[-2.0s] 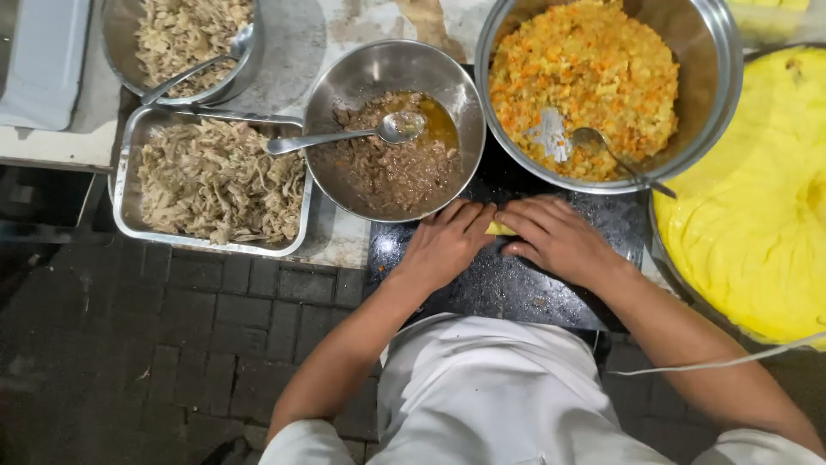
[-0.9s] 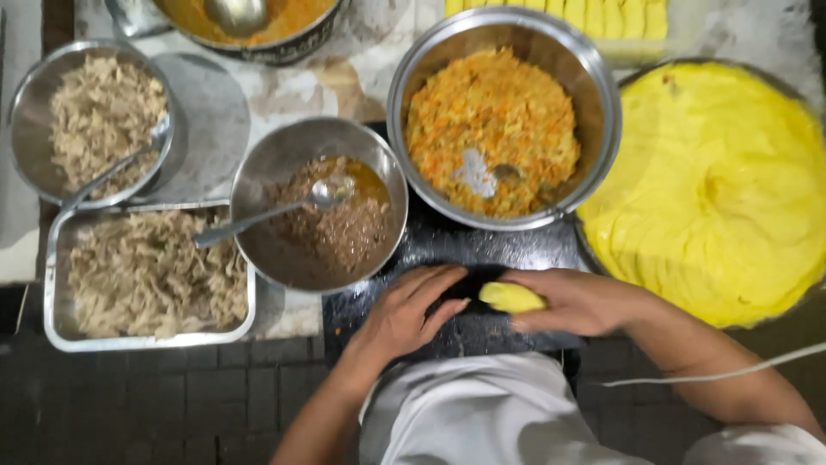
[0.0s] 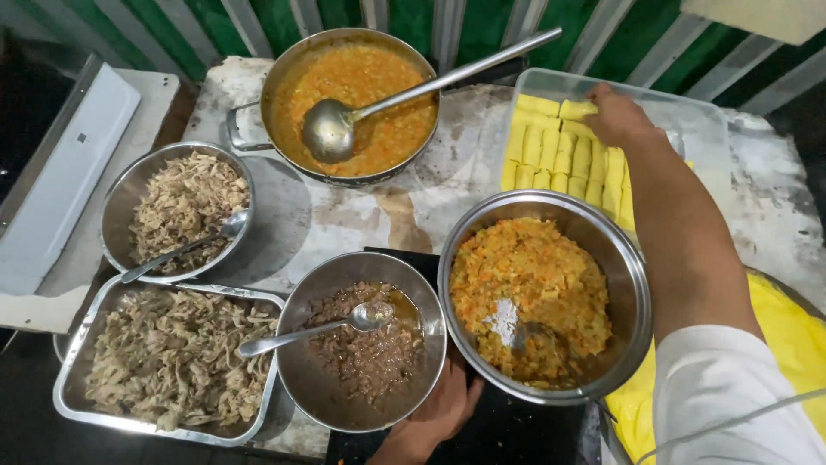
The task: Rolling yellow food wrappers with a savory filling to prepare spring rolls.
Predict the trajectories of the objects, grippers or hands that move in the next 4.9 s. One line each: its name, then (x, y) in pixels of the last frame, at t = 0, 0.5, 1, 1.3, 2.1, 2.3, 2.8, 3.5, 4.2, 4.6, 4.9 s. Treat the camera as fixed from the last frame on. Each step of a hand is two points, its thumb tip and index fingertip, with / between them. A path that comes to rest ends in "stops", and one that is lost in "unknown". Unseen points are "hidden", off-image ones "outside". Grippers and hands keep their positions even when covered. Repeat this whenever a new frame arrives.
thin yellow wrapper: hidden hidden hidden hidden (800, 389) (802, 383) (799, 373) (771, 366) (727, 439) outside outside
left hand: (415, 368)/(446, 340) (407, 367)/(444, 339) (478, 378)/(456, 337) (476, 378)/(449, 326) (479, 377)/(455, 335) (475, 375)/(454, 333) (483, 381)/(470, 339) (476, 377)/(462, 339) outside/(502, 425) outside outside
right hand: (584, 120)/(591, 101) (584, 118)/(577, 111) (667, 185)/(665, 156) (776, 288)/(774, 271) outside outside (809, 352)/(815, 355) (811, 330)/(825, 329) (823, 444)/(821, 410) outside outside/(507, 464)

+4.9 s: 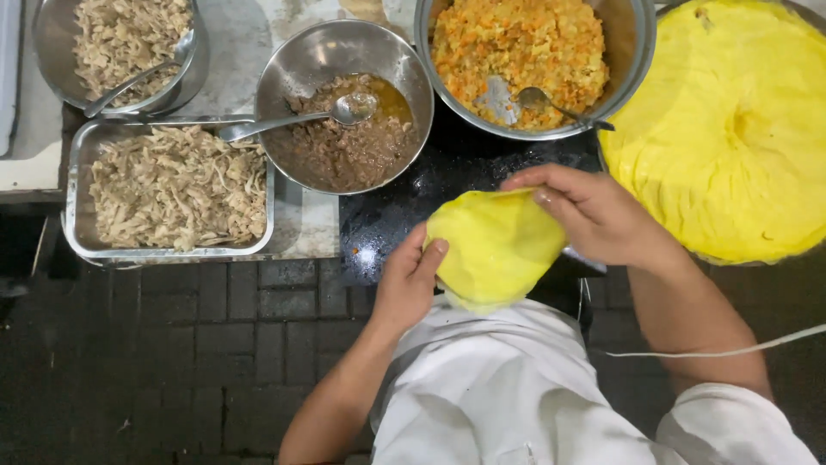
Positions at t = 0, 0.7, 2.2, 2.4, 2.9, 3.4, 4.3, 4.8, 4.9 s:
thin yellow wrapper: (494, 247) (457, 208) (463, 199) stops
portion of orange vegetable filling: hidden hidden hidden hidden (479, 112) (482, 101) (452, 241) (455, 240) (459, 240)
left hand: (441, 242)/(449, 221) (402, 217)/(399, 189) (459, 220)/(451, 178) (448, 244)/(434, 201) (444, 235)/(421, 202) (438, 238)/(422, 205) (451, 241)/(448, 220) (455, 251)/(447, 218) (461, 251)/(454, 219)
right hand: (538, 187)/(506, 179) (489, 150)/(468, 141) (513, 78)/(492, 60) (494, 99)/(473, 78) (486, 121)/(473, 113) (498, 91)/(483, 87) (460, 240)/(441, 231) (475, 240)/(471, 226) (474, 241)/(470, 227)

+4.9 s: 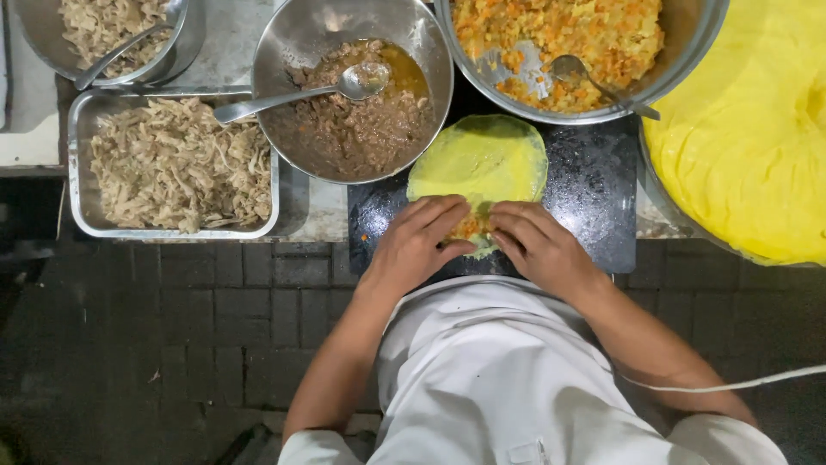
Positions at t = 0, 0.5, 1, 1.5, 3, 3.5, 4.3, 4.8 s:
left hand: (474, 243)/(468, 210) (467, 239)/(471, 223) (447, 231)/(453, 213) (425, 221)/(434, 224) (399, 212)/(376, 184) stops
right hand: (490, 234)/(486, 220) (502, 227)/(497, 224) (529, 212)/(525, 212) (597, 45)/(591, 21) (362, 175)/(374, 179) (360, 178)/(364, 173) (363, 177)/(366, 178) (372, 176)/(368, 187)

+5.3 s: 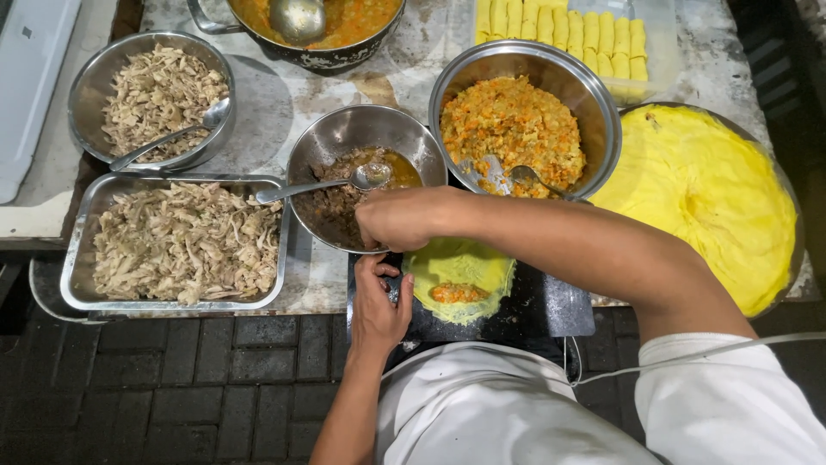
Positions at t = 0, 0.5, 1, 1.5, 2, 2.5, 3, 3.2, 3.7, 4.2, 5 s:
pinch of brown minced meat: hidden hidden hidden hidden hidden (369, 234) (458, 264) (447, 273) (461, 284) stops
left hand: (403, 275)/(380, 253) (404, 275)/(381, 253) (404, 275)/(380, 254) (404, 275)/(380, 253) (405, 275)/(380, 252) (405, 275)/(382, 248) (419, 280)/(421, 267) (444, 285)/(447, 274) (450, 287)/(452, 279) (449, 289)/(452, 279) (446, 296)/(443, 266)
right hand: (385, 248)/(378, 258) (384, 247)/(378, 258) (386, 247)/(380, 259) (387, 247)/(380, 259) (389, 246)/(382, 259) (367, 237)/(352, 242) (466, 265)/(446, 253) (455, 281)/(448, 270) (477, 286)/(470, 278) (480, 271)/(473, 263) (387, 205)/(384, 204)

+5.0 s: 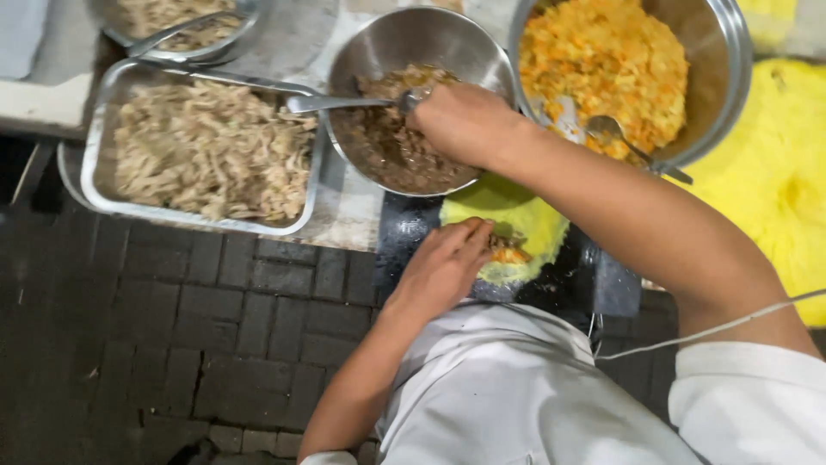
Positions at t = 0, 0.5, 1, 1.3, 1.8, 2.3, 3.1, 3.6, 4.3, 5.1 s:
thin yellow wrapper: (508, 225) (508, 225) (508, 225) (508, 225) (508, 225) (508, 225) (508, 212) (510, 205) (513, 200) (517, 202)
pinch of brown minced meat: (506, 242) (514, 243) (522, 245) (517, 246) (512, 245) (515, 246) (515, 246) (512, 240) hidden hidden
left hand: (486, 255)/(489, 221) (499, 253)/(503, 238) (508, 251)/(517, 242) (505, 246)/(510, 240) (486, 244)/(496, 233) (497, 250)/(505, 230) (502, 274)/(497, 272) (513, 267)/(505, 256) (510, 240)/(512, 230) (502, 228)/(503, 218)
right hand: (437, 142)/(433, 140) (532, 256)/(528, 242) (536, 250)/(530, 232) (533, 251)/(522, 241) (538, 251)/(535, 238) (550, 259)/(548, 248) (510, 269)/(517, 264) (507, 266)/(510, 262) (511, 250)/(509, 233) (516, 244)/(521, 216)

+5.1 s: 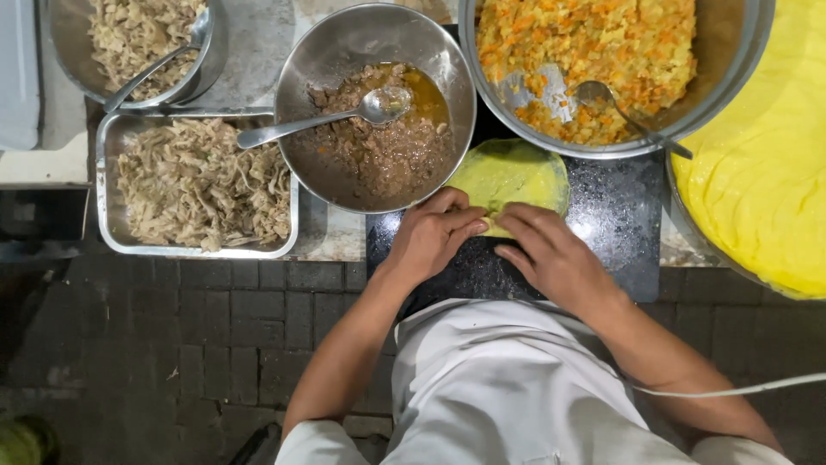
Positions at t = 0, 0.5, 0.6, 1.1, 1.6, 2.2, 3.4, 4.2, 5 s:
thin yellow wrapper: (505, 191) (500, 193) (501, 193) (491, 191) (493, 190) (496, 182) (495, 169) (492, 165) (502, 217)
left hand: (483, 226)/(484, 214) (450, 236)/(448, 216) (441, 231)/(441, 219) (471, 238)/(479, 229) (474, 242)/(486, 222) (477, 215)/(464, 184) (479, 187)/(486, 167) (486, 179)/(483, 149) (488, 226)/(493, 206)
right hand: (497, 243)/(498, 214) (532, 242)/(533, 220) (548, 240)/(550, 230) (503, 236)/(495, 226) (498, 238)/(491, 218) (513, 231)/(539, 196) (508, 199)/(505, 177) (510, 184)/(507, 164) (519, 225)/(517, 208)

